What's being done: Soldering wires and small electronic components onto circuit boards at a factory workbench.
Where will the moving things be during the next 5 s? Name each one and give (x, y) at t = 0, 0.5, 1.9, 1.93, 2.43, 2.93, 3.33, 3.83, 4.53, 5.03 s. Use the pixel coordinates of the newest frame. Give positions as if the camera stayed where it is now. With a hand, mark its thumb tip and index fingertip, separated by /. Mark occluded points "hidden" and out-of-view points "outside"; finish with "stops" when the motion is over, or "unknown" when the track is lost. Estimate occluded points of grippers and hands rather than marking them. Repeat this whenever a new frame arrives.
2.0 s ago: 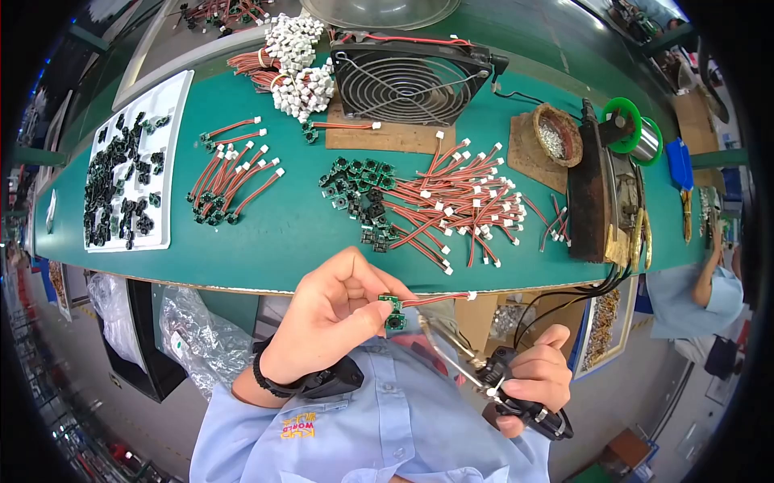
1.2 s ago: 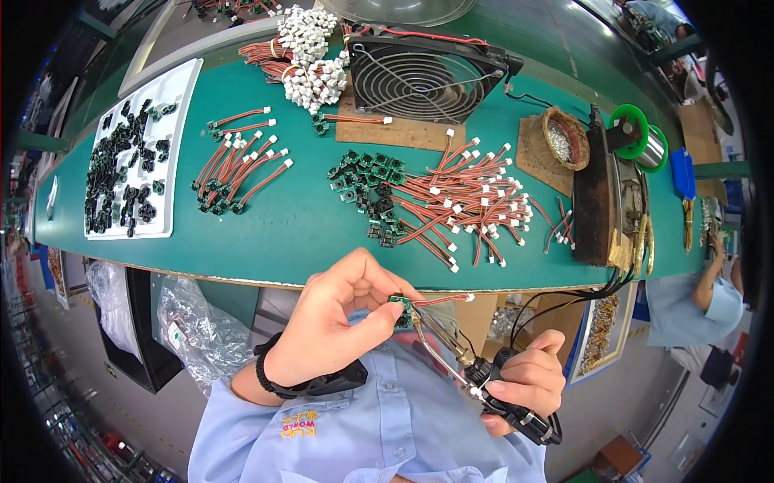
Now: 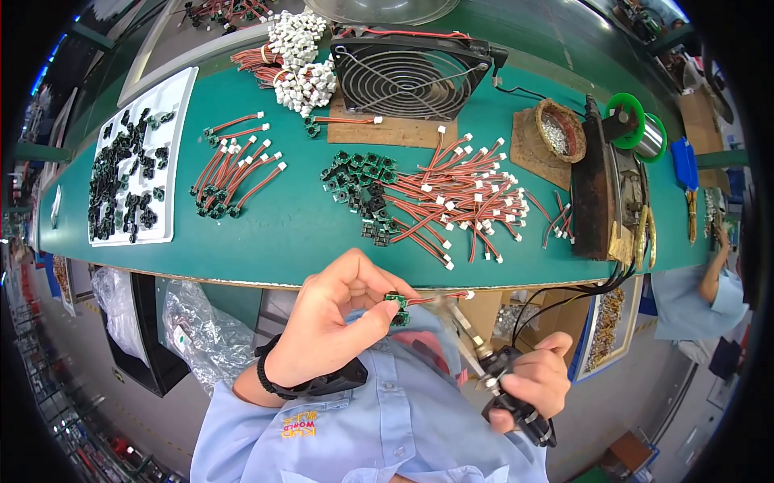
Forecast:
black soldering iron with solder feed tube: (497, 367) (538, 269) (493, 265) (484, 269) (472, 275) (461, 262) (447, 257) stops
pair of small green circuit boards with red lead: (397, 309) (355, 300) (378, 329) (382, 332) (398, 332) (390, 306) (388, 309) (388, 312) (393, 315) (396, 315)
red and black wire with white plug: hidden hidden (419, 289) (414, 293) (423, 320) (413, 327) (399, 333) (400, 338) (406, 340) (410, 340)
left hand: (389, 307)/(386, 296) (352, 292)/(340, 283) (363, 328)/(361, 310) (369, 331)/(370, 315) (385, 337)/(397, 322) (378, 300)/(381, 285) (373, 293)/(389, 284) (375, 297)/(389, 289) (382, 305)/(393, 294) (384, 307)/(395, 295)
right hand: (479, 410)/(494, 383) (503, 286)/(526, 274) (422, 315)/(456, 293) (425, 319)/(453, 298) (423, 329)/(450, 309) (417, 331)/(453, 300) (407, 337)/(437, 294) (410, 341)/(435, 298) (415, 341)/(440, 298) (419, 341)/(444, 297)

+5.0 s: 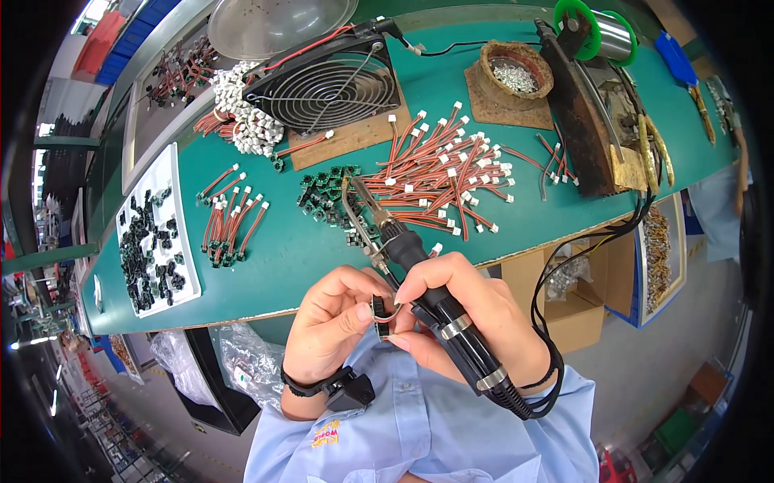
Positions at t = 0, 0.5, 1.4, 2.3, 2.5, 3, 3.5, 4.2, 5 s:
black soldering iron with solder feed tube: (406, 251) (407, 251) (416, 243) (477, 326) (458, 336) (461, 339) (461, 343) (464, 350) (465, 354)
pair of small green circuit boards with red lead: (380, 315) (380, 315) (387, 309) (341, 268) (339, 269) (342, 272) (341, 274) (342, 282) (338, 286)
red and black wire with white plug: (388, 338) (389, 338) (398, 327) (399, 245) (394, 243) (396, 245) (395, 246) (397, 249) (393, 252)
left hand: (364, 310)/(376, 296) (362, 309)/(377, 294) (367, 307)/(378, 288) (345, 272)/(337, 268) (345, 273)/(335, 268) (351, 276)/(337, 276) (352, 279)/(337, 277) (354, 287)/(334, 279) (351, 291)/(332, 284)
right hand: (405, 337)/(408, 289) (405, 337)/(407, 290) (411, 329)/(415, 283) (464, 373)/(496, 312) (454, 376)/(460, 345) (455, 374)/(462, 343) (457, 374)/(463, 348) (456, 381)/(461, 361) (458, 385)/(461, 365)

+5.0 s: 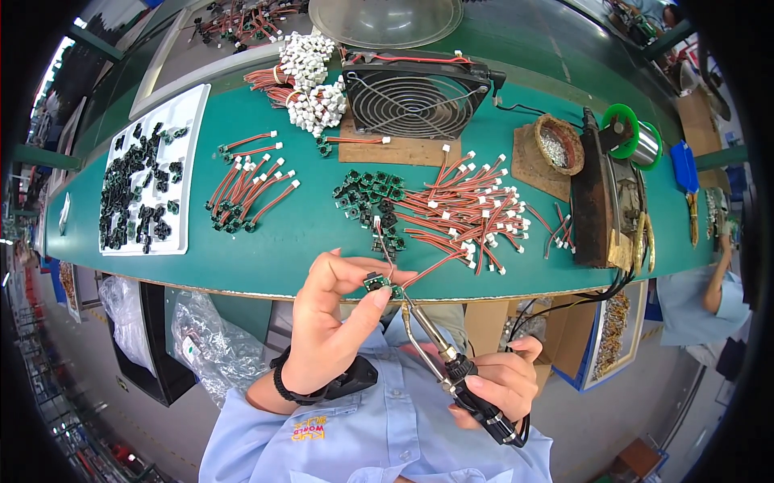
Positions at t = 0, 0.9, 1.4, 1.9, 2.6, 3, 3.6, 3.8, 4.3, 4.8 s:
black soldering iron with solder feed tube: (462, 373) (553, 356) (512, 281) (483, 245) (459, 294) (497, 289) (509, 273) (499, 272) (480, 270) (469, 277)
pair of small green circuit boards with red lead: (381, 286) (376, 301) (259, 240) (258, 229) stops
red and black wire with white plug: (433, 268) (448, 309) (301, 249) (297, 224) stops
pair of small green circuit boards: hidden hidden hidden hidden hidden hidden (375, 280) (382, 308) (405, 331) (404, 336)
red and black wire with white plug: hidden hidden hidden (433, 255) (427, 322) (450, 331) (475, 315) (468, 317) (424, 333) (414, 339)
left hand: (384, 294)/(367, 283) (372, 301)/(367, 288) (261, 247)/(257, 239) (315, 279)/(303, 256) (405, 328)/(413, 320) (416, 332)/(420, 317) (376, 310)/(386, 287) (372, 321)/(384, 297) (396, 329)/(419, 308) (390, 328)/(411, 310)
right hand: (445, 401)/(462, 381) (522, 394)/(560, 362) (478, 302)/(498, 285) (455, 279)/(457, 260) (437, 341)/(439, 319) (443, 330)/(480, 325) (458, 312)/(496, 300) (451, 315)/(488, 298) (432, 337)/(472, 310) (416, 345)/(457, 322)

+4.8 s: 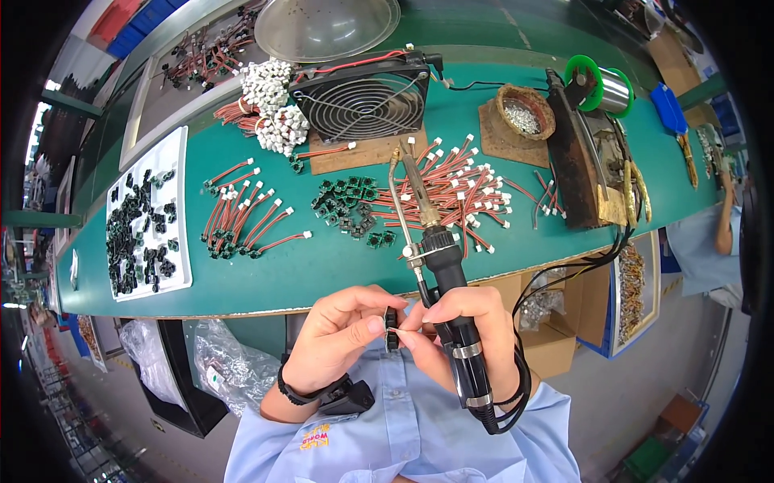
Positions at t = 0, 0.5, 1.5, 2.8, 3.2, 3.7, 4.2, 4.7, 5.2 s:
black soldering iron with solder feed tube: (444, 261) (442, 260) (438, 263) (438, 261) (451, 256) (504, 249) (527, 240) (554, 226) (505, 308)
pair of small green circuit boards: (392, 328) (392, 329) (392, 332) (397, 336) (404, 338) (388, 324) (385, 302) (361, 279) (365, 273)
red and black wire with white plug: (399, 330) (400, 330) (401, 334) (412, 336) (427, 330) (434, 317) (436, 291) (400, 250) (398, 243)
left hand: (377, 323)/(396, 303) (379, 327)/(399, 303) (377, 331)/(396, 309) (381, 335)/(395, 318) (393, 338)/(398, 321) (381, 316)/(385, 304) (375, 296)/(376, 290) (358, 279)/(349, 272) (361, 275)/(349, 267)
right hand: (405, 336)/(436, 307) (408, 337)/(429, 306) (407, 338)/(433, 313) (420, 336)/(437, 305) (429, 333)/(442, 304) (449, 327)/(490, 284) (474, 322)/(521, 267) (518, 259)/(551, 224) (502, 338)/(526, 294)

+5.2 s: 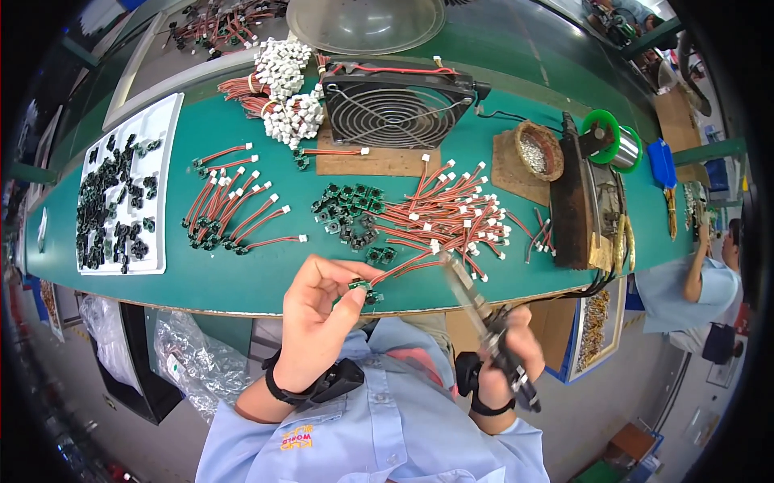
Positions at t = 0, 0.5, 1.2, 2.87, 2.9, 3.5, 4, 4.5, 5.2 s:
black soldering iron with solder feed tube: (497, 338) (445, 364) (446, 364) (442, 373) (442, 373) (478, 362) (538, 238) (463, 255) (447, 254)
pair of small green circuit boards: (365, 291) (368, 297) (368, 299) (368, 303) (368, 303) (371, 301) (360, 318) (345, 341) (357, 355)
red and black wire with white plug: (404, 264) (406, 270) (406, 270) (406, 270) (406, 270) (409, 270) (417, 298) (404, 332) (413, 350)
red and black wire with white plug: (424, 267) (424, 267) (424, 267) (424, 267) (424, 267) (424, 267) (424, 267) (424, 267) (407, 278)
left hand: (361, 292)/(350, 283) (366, 298)/(354, 289) (370, 302)/(359, 291) (368, 304)/(356, 295) (368, 304)/(356, 295) (367, 305)/(355, 294) (351, 311)/(345, 302) (331, 329)/(328, 314) (352, 359)/(349, 337)
right hand: (491, 365)/(518, 326) (429, 398)/(450, 372) (431, 401)/(451, 370) (427, 399)/(446, 383) (427, 400)/(446, 383) (460, 388)/(488, 360) (504, 259)/(526, 237) (432, 277)/(440, 276) (429, 288)/(425, 275)

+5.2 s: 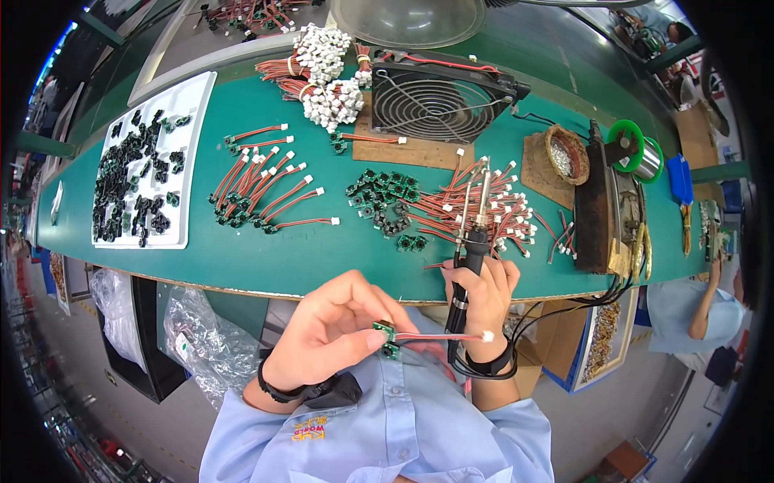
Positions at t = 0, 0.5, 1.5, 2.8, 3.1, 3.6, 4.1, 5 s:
black soldering iron with solder feed tube: (475, 248) (492, 255) (482, 305) (510, 278) (495, 280) (486, 284) (485, 286) (477, 281)
pair of small green circuit boards: (387, 339) (390, 325) hidden (426, 315) (426, 320) (420, 325) stops
red and black wire with white plug: (443, 337) (403, 347) hidden (464, 305) (459, 311) (447, 320) (444, 322) (442, 327)
red and black wire with white plug: (438, 267) (448, 274) (463, 348) (483, 339) (463, 350) (480, 351) stops
left hand: (382, 343)/(380, 320) (389, 338)/(400, 316) (420, 349)/(430, 340) (423, 316)/(426, 285) (414, 314)/(431, 297) (404, 318)/(425, 300) (406, 319)/(422, 298) (411, 330)/(422, 303)
right hand: (454, 281)/(453, 267) (459, 285)/(467, 278) (451, 350)/(469, 338) (457, 338)/(500, 310) (442, 342)/(488, 323) (433, 350)/(479, 331) stops

